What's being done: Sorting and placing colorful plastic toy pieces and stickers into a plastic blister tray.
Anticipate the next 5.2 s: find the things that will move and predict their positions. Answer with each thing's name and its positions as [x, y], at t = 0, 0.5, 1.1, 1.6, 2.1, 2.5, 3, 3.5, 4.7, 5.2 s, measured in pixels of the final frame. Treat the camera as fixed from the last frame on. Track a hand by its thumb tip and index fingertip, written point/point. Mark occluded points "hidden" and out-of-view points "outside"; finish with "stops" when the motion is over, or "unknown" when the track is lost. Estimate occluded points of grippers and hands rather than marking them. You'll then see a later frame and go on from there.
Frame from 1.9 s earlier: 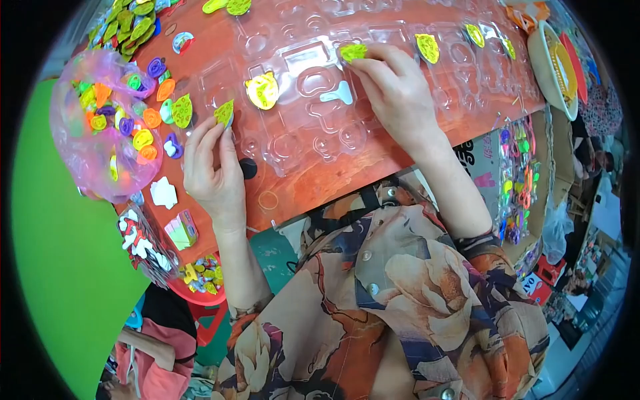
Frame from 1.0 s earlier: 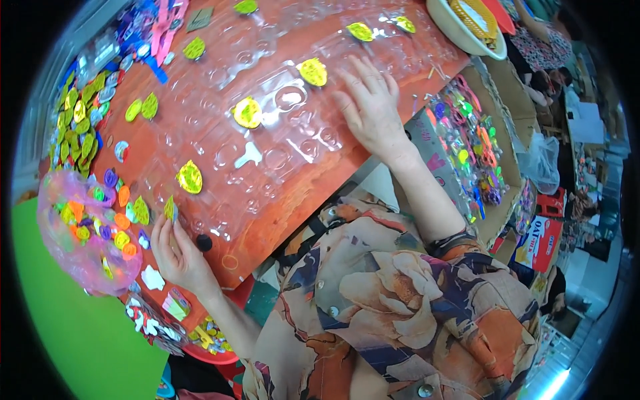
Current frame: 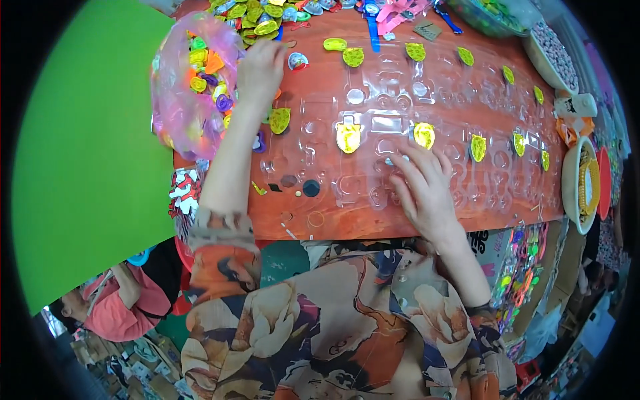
gold shield-shaped piece: [302, 82] [285, 38] stops
yellow oval toy piece: [335, 44] [337, 44] [325, 52] [314, 58] [424, 97] [465, 103] [446, 62] [443, 60] [450, 65] [450, 65]
orange oval toy piece: [275, 92] [275, 92] [275, 92] [275, 92] [282, 82] [341, 68] [396, 63] [398, 61] [393, 62] [393, 62]
orange oval toy piece: [254, 108] [254, 108] [254, 108] [254, 108] [254, 108] [254, 108] [254, 108] [254, 108] hidden [408, 83]
green oval toy piece: [270, 106] [270, 106] [270, 106] [270, 106] [270, 106] [270, 106] [270, 106] [270, 106] hidden [462, 99]
oval picture sticker: [297, 61] [300, 64] [281, 54] stops
left hand: [285, 50]/[282, 45] [299, 64]/[301, 57] [258, 82]/[262, 74] [268, 103]/[266, 93] [274, 90]/[275, 83] [331, 76]/[332, 69] [385, 65]/[385, 63] [385, 76]/[387, 74] [252, 117]/[253, 104] [402, 86]/[404, 78]
right hand: [397, 180]/[396, 157] [343, 47]/[342, 38] [327, 46]/[328, 45] [318, 62]/[319, 56] [435, 109]/[436, 99] [471, 117]/[471, 110] [457, 71]/[450, 64] [456, 71]/[445, 60] [251, 96]/[258, 92] [467, 105]/[466, 96]

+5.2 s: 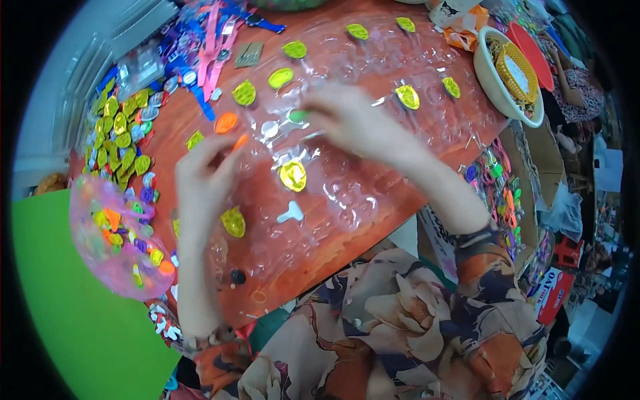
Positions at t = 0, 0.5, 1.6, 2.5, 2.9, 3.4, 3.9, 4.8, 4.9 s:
orange oval toy piece: [241, 142] [331, 43] [326, 44] [326, 39] [326, 37] [332, 37] [326, 39] stops
green oval toy piece: [298, 116] [382, 35] [391, 31] stops
left hand: [237, 151]/[234, 140] [325, 50]/[326, 47] [245, 118]/[251, 104] [271, 203]/[274, 186] [264, 204]/[267, 188] unknown
right hand: [310, 115]/[304, 106] [389, 35]/[388, 32] [350, 49]/[339, 43] [325, 43]/[329, 35] [321, 38]/[336, 32] [334, 28]/[336, 21] [332, 32]/[327, 23] [333, 38]/[329, 33] [336, 38]/[331, 35]

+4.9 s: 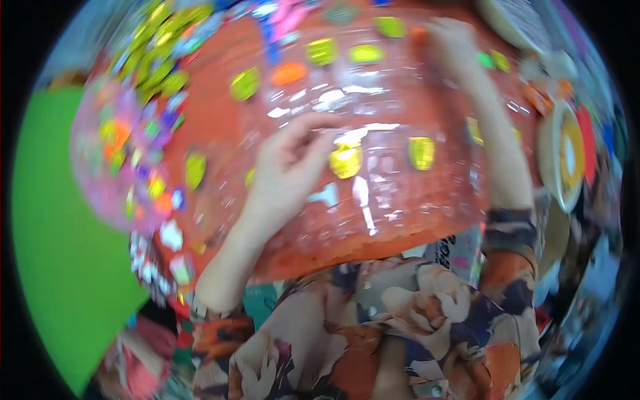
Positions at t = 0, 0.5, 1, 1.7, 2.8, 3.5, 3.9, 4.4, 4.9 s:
orange oval toy piece: [419, 35] [433, 31] [427, 33] stops
yellow rounded toy piece: [156, 186] [156, 186] [151, 191] [174, 149] hidden [208, 122] [248, 134] [317, 158] [310, 174]
orange oval toy piece: [163, 204] [163, 204] [158, 203] [155, 187] [155, 168] [163, 170] [154, 171] [220, 177] [226, 173]
left hand: [331, 135]/[339, 120] [216, 222]/[215, 208] [148, 210]/[149, 203] [155, 202]/[153, 194] [156, 182]/[154, 171] [162, 180]/[161, 168] [157, 181]/[154, 173] [213, 194]/[216, 183] [224, 199]/[224, 181]
right hand: [431, 38]/[428, 32] [449, 33]/[435, 18] [153, 185]/[150, 179] [164, 140]/[173, 126] [202, 143]/[209, 132] [218, 116]/[214, 112] [232, 114]/[237, 103] [332, 177]/[332, 173] [323, 198]/[321, 191]

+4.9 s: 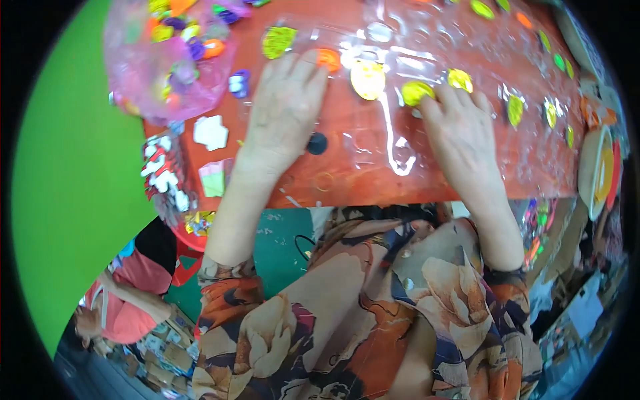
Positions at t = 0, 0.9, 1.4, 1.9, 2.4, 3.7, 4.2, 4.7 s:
orange rounded toy piece: [212, 48] [266, 19] [300, 7] [297, 6] hidden [534, 128] stops
purple oval toy piece: [196, 48] [197, 47] [223, 49] [220, 44] [353, 49] hidden hidden hidden
left hand: [310, 91]/[320, 68] [198, 56]/[192, 46] [223, 62]/[220, 53] [218, 55]/[213, 55] [340, 62]/[336, 61] [231, 23]/[229, 21] [196, 38]/[198, 33] [223, 30]/[210, 25]
right hand: [434, 118]/[433, 111] [221, 49]/[218, 37] outside outside [532, 58]/[531, 44] outside outside outside

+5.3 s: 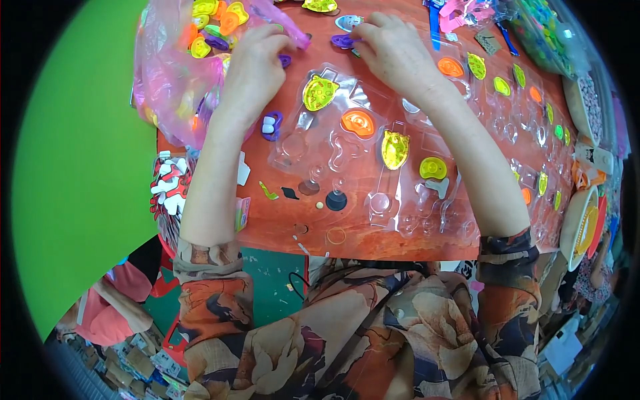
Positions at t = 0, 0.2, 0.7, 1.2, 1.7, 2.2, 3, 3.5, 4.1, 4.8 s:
purple oval toy piece: [344, 41] [336, 41] [335, 48] [340, 47] [345, 45] [329, 43] [306, 41] [307, 40] [491, 128] [562, 207]
purple rounded toy piece: [284, 61] [284, 61] [284, 59] [298, 68] [304, 56] [324, 44] [288, 51] [288, 50] [446, 116] [547, 208]
left hand: [274, 52]/[289, 45] [257, 55]/[266, 52] [273, 75]/[278, 68] [289, 80]/[288, 68] [296, 68]/[295, 57] [293, 59]/[298, 54] [276, 62]/[276, 55] [280, 61]/[279, 53] [253, 52]/[252, 42] [530, 203]/[536, 201]
right hand: [361, 43]/[357, 32] [355, 44]/[348, 38] [359, 43]/[357, 32] [333, 42]/[344, 28] [358, 56]/[355, 43] [342, 49]/[341, 45] [325, 42]/[314, 35] [317, 46]/[316, 35] [316, 33]/[316, 30] [558, 219]/[560, 216]

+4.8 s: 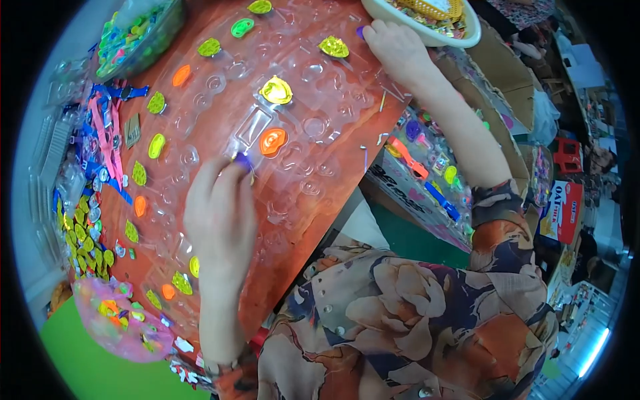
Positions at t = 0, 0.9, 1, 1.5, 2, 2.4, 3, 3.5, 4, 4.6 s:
purple rounded toy piece: [242, 161] [288, 97] [293, 91] [313, 68] stops
green oval toy piece: [124, 289] [124, 289] [124, 289] [124, 289] [124, 289] [128, 236] [186, 85] outside outside outside
left hand: [241, 178]/[237, 171] [326, 78]/[323, 72] [328, 76]/[325, 70] [220, 183]/[211, 157] [134, 310]/[132, 305] [142, 310]/[137, 305] [158, 319]/[151, 315] [156, 293]/[149, 287] [195, 249]/[186, 237] [277, 267]/[262, 259]
right hand: [379, 44]/[375, 38] [380, 45]/[377, 40] [382, 45]/[377, 40] [348, 78]/[331, 64] [171, 259]/[161, 261] [131, 287]/[128, 287] [186, 96]/[196, 84] outside [362, 50]/[356, 39] [391, 179]/[382, 171]

